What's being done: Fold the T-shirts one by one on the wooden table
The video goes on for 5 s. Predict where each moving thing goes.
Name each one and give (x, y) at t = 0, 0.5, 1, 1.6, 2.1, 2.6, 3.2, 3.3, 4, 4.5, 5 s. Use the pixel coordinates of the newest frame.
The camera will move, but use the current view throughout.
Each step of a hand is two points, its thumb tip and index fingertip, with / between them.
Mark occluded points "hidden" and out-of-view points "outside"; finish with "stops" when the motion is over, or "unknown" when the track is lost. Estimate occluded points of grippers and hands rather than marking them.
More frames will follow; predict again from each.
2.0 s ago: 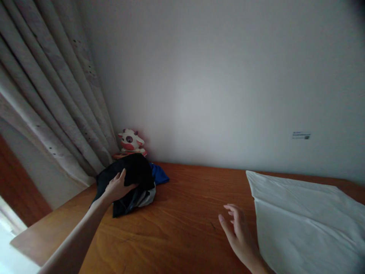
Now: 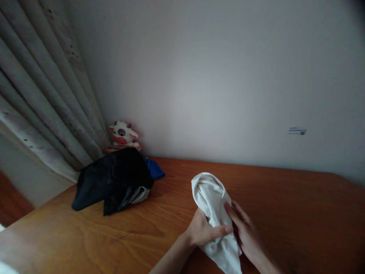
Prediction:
white T-shirt with dark print: (216, 213) (147, 147) (99, 166) (126, 162) stops
left hand: (227, 222)/(220, 201) (154, 156)/(144, 141) (136, 161)/(128, 150) (192, 197)/(191, 188) (203, 210)/(202, 198) (204, 210)/(201, 198) (204, 210)/(201, 198) (204, 210)/(201, 198) (206, 213)/(202, 199) (205, 213)/(202, 200) (199, 205)/(197, 196)

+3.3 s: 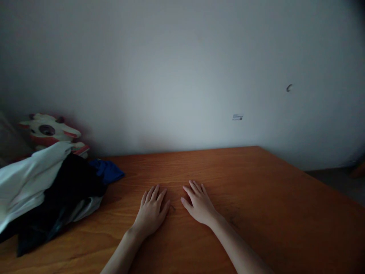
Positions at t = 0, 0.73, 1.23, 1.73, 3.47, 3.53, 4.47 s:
white T-shirt with dark print: (30, 178) (30, 178) (30, 178) (30, 178) (141, 162) (168, 179) (186, 194)
left hand: (167, 201)/(165, 190) (168, 204)/(165, 191) (167, 204)/(165, 192) (160, 198)/(159, 189) (116, 156)/(118, 149) (142, 171)/(145, 160) (171, 198)/(171, 197)
right hand: (182, 198)/(184, 187) (182, 200)/(183, 189) (182, 200)/(184, 190) (182, 200)/(184, 189) (196, 181)/(194, 174) (198, 179)/(197, 172) (212, 171)/(198, 171)

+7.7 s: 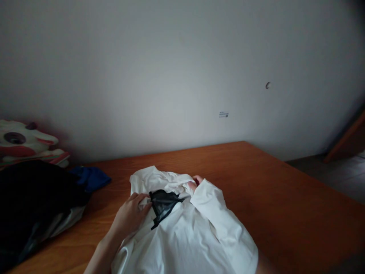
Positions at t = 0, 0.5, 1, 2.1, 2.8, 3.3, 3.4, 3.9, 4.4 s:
white T-shirt with dark print: (180, 225) (176, 220) (172, 215) (161, 208) (160, 217) (159, 217) (159, 217) (160, 221) (161, 230)
left hand: (149, 201)/(149, 197) (133, 191)/(128, 188) (139, 194)/(140, 194) (146, 197)/(140, 215) (137, 197)/(135, 196) (135, 195)/(137, 194) (127, 191)/(129, 192) (138, 195)/(139, 196) (136, 201)/(135, 202)

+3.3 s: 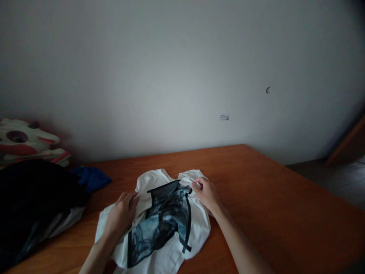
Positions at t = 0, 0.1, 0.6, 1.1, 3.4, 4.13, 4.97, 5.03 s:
white T-shirt with dark print: (160, 219) (160, 219) (161, 223) (161, 233) (163, 224) (163, 215) stops
left hand: (136, 196)/(137, 195) (128, 192)/(129, 193) (139, 197)/(140, 197) (136, 202)/(135, 203) (118, 192)/(120, 185) (127, 201)/(127, 193) (137, 199)/(136, 194) (137, 199)/(135, 193)
right hand: (194, 183)/(194, 183) (199, 177)/(198, 177) (193, 182)/(193, 175) (191, 192)/(191, 189) unknown

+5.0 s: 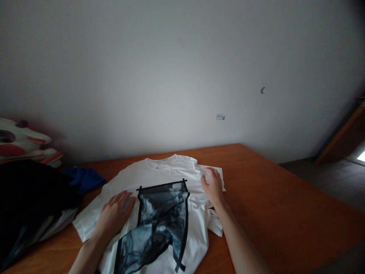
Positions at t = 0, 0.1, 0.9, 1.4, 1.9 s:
right hand: (204, 176)/(203, 171) (200, 179)/(202, 172) (203, 180)/(210, 176) (194, 180)/(197, 188) (190, 187)/(193, 187)

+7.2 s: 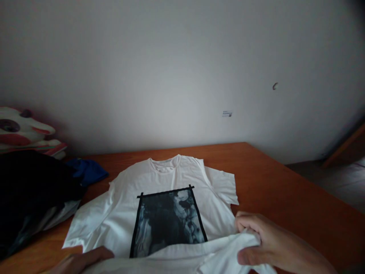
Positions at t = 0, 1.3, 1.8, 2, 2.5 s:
white T-shirt with dark print: hidden (166, 220) (167, 222) (172, 225) (173, 224)

